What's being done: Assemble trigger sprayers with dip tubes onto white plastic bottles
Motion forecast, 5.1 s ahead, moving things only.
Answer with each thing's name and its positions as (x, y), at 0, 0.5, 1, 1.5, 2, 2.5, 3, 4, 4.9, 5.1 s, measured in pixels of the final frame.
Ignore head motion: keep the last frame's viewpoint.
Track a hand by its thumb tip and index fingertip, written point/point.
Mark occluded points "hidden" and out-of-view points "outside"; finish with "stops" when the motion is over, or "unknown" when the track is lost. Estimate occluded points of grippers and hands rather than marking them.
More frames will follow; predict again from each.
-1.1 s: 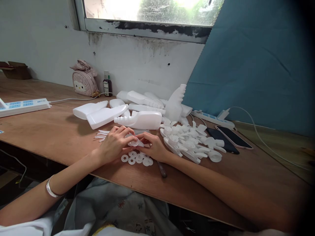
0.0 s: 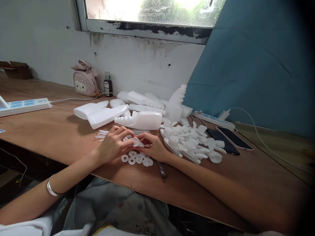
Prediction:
thin white dip tube: hidden hidden hidden hidden (124, 134) (125, 123) (150, 55) (130, 96) (145, 101) (144, 100)
left hand: (134, 144)/(134, 144) (134, 144)/(135, 144) (127, 136)/(128, 135) (114, 137)/(112, 140) (110, 136)/(109, 141) (96, 124)/(96, 127) (125, 114)/(124, 113) (139, 133)/(139, 132) stops
right hand: (137, 148)/(135, 141) (137, 148)/(135, 141) (138, 146)/(136, 139) (140, 145)/(136, 135) (140, 145)/(136, 135) stops

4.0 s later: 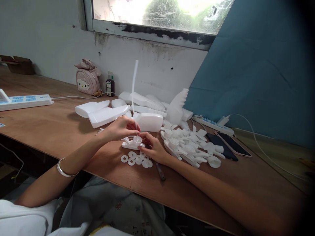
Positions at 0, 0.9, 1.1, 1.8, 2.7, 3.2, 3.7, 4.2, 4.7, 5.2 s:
thin white dip tube: (133, 97) (148, 102) (147, 102) (161, 105) (164, 136) (165, 136) (160, 132) (158, 132) (158, 126) (158, 133)
left hand: (140, 134)/(140, 133) (142, 135)/(140, 133) (140, 135)/(141, 132) (142, 136)/(143, 134) (145, 137)/(144, 137) (146, 139)/(146, 135) (142, 133)/(136, 135) (140, 133)/(136, 135) (136, 131)/(133, 133) (135, 131)/(133, 132)
right hand: (139, 148)/(137, 138) (139, 147)/(137, 138) (139, 147)/(137, 138) (139, 147)/(137, 139) (139, 147)/(138, 140) (139, 147)/(138, 140) (140, 147)/(138, 139) (139, 147)/(137, 137) (140, 148)/(140, 130) (141, 148)/(137, 128)

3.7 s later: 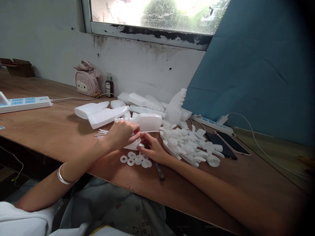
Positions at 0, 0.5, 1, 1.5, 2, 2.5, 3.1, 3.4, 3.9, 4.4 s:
thin white dip tube: (158, 132) (157, 132) (157, 126) (156, 133) (157, 127) (125, 93) (151, 98) (143, 98) (135, 97) (140, 96)
left hand: (141, 133)/(135, 135) (138, 134)/(135, 136) (135, 131)/(132, 133) (133, 132)/(132, 133) (135, 129)/(132, 135) (140, 128)/(136, 134) (141, 136)/(136, 139) stops
right hand: (139, 147)/(137, 139) (138, 147)/(136, 137) (139, 148)/(138, 130) (140, 148)/(136, 129) (140, 148)/(135, 129) (139, 148)/(137, 133) (138, 148)/(136, 137) stops

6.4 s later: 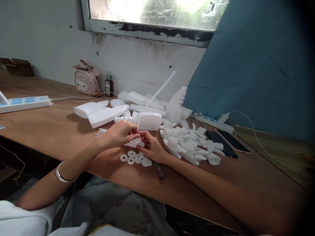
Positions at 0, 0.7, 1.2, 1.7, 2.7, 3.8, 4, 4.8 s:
thin white dip tube: (153, 98) (156, 102) (154, 102) (152, 102) (152, 101) (152, 101) (152, 101) (169, 111)
white plastic bottle: (142, 121) (142, 121) (142, 121) (142, 121) (140, 129) (138, 119) (135, 113) (109, 114)
left hand: (140, 136)/(137, 138) (139, 135)/(135, 137) (138, 135)/(135, 136) (127, 125)/(125, 123) (116, 127)/(116, 123) (122, 108)/(120, 107) (119, 101)/(115, 100) (104, 90)/(101, 86)

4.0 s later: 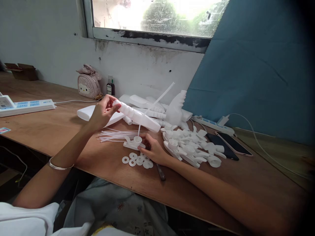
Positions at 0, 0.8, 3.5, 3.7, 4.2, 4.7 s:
white trigger sprayer head: (135, 144) (135, 144) (213, 97) (182, 108) (177, 116) (176, 117)
thin white dip tube: (153, 105) (170, 114) (167, 104) (159, 109) hidden hidden
white plastic bottle: (136, 116) (112, 117) (125, 107) (130, 114) (133, 117) hidden
left hand: (122, 105)/(118, 104) (108, 95)/(105, 91) (123, 116)/(122, 96) (128, 122)/(128, 102) (130, 125)/(132, 106) unknown
right hand: (140, 148)/(138, 139) (141, 151)/(136, 140) (209, 104)/(220, 87) (187, 114)/(195, 102) (177, 119)/(175, 115) (178, 120)/(172, 119)

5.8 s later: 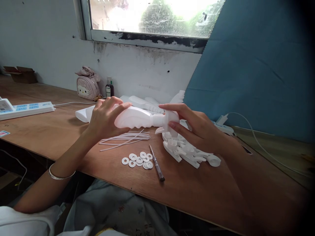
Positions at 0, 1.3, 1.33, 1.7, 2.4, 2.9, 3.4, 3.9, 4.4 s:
white trigger sprayer head: (169, 123) (169, 130) (169, 130) (167, 136) (163, 141) (162, 140) (161, 145) (161, 149) (162, 149)
white plastic bottle: (130, 117) (123, 117) (123, 117) (122, 117) (119, 113) stops
left hand: (130, 125)/(130, 105) (133, 127)/(135, 109) (133, 127)/(135, 109) (134, 129)/(136, 109) (133, 124)/(138, 111) (133, 123)/(140, 112) (132, 118)/(140, 114) (131, 119)/(143, 119) (133, 120)/(143, 117)
right hand: (172, 123)/(161, 108) (155, 133)/(159, 119) (155, 133)/(159, 119) (155, 129)/(159, 121) (152, 133)/(160, 136) (152, 136)/(159, 128) (151, 136)/(155, 138) (148, 141)/(159, 143) (148, 139)/(158, 145)

